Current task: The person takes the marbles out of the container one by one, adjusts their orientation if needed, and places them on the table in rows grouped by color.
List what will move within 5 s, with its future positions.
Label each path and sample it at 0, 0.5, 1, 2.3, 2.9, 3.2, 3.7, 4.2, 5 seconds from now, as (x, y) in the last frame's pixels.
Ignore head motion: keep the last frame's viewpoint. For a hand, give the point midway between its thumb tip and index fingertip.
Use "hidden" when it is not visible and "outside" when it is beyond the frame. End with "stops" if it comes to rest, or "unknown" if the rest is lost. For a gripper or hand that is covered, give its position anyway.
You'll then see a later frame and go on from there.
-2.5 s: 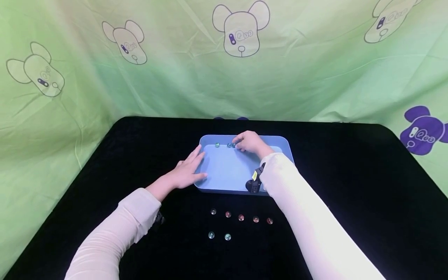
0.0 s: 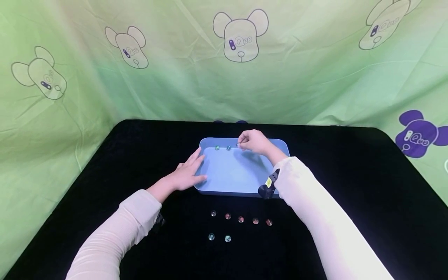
green glass marble: (239, 145) (239, 146) (237, 148) (244, 174) (245, 194) (246, 205) (245, 225) (244, 236) (242, 240)
right hand: (251, 145) (250, 145) (249, 148) (257, 176) (258, 195) (259, 207) (258, 227) (256, 238) (255, 242)

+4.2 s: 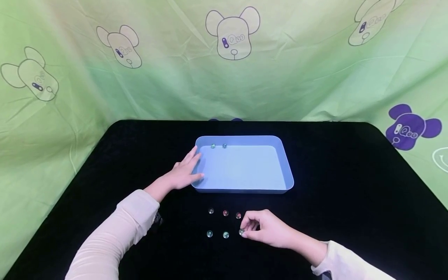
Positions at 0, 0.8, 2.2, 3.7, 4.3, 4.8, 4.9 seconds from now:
right hand: (253, 233) (252, 237) (254, 231) (252, 167) (250, 153) (248, 144) (247, 142)

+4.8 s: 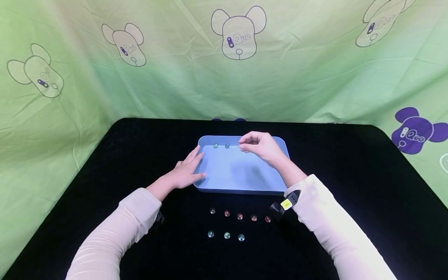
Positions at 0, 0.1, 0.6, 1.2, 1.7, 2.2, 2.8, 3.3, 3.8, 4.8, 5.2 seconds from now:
right hand: (251, 145) (251, 143) (246, 137) (246, 133) (242, 133) (240, 136) (240, 142) (239, 145) (239, 146) (243, 149) (245, 148)

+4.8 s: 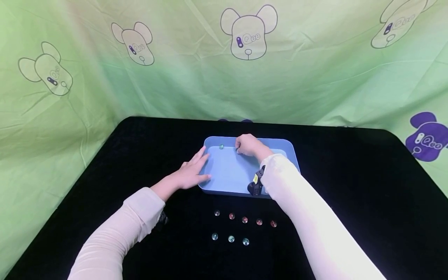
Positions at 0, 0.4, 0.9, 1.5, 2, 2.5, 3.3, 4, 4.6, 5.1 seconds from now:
blue-green glass marble: (237, 150) (238, 150) (238, 149) (239, 151) (242, 155) (247, 161) (252, 180) (256, 206) (261, 228) (261, 241)
right hand: (250, 151) (251, 150) (250, 150) (251, 152) (254, 156) (259, 163) (263, 182) (269, 208) (273, 230) (272, 242)

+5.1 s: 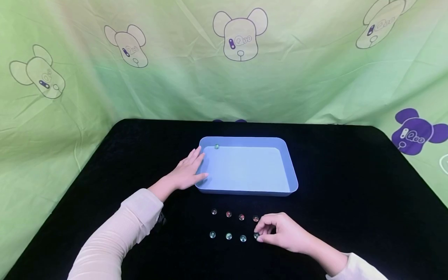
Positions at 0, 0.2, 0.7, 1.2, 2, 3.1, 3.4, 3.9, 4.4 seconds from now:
right hand: (268, 237) (269, 239) (269, 241) (270, 241) (273, 227) (265, 176) (259, 164) (249, 144) (242, 138)

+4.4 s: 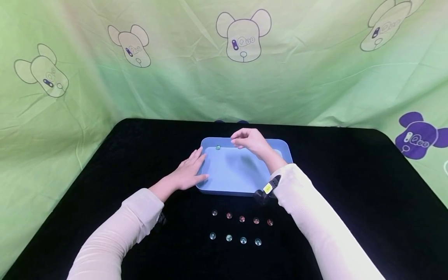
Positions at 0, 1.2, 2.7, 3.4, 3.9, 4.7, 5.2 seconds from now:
green glass marble: (218, 147) (218, 147) (220, 147) (225, 149) (228, 146) (235, 149) (239, 157)
right hand: (243, 140) (231, 140) (232, 148) (236, 149) (239, 146) (245, 150) (250, 158)

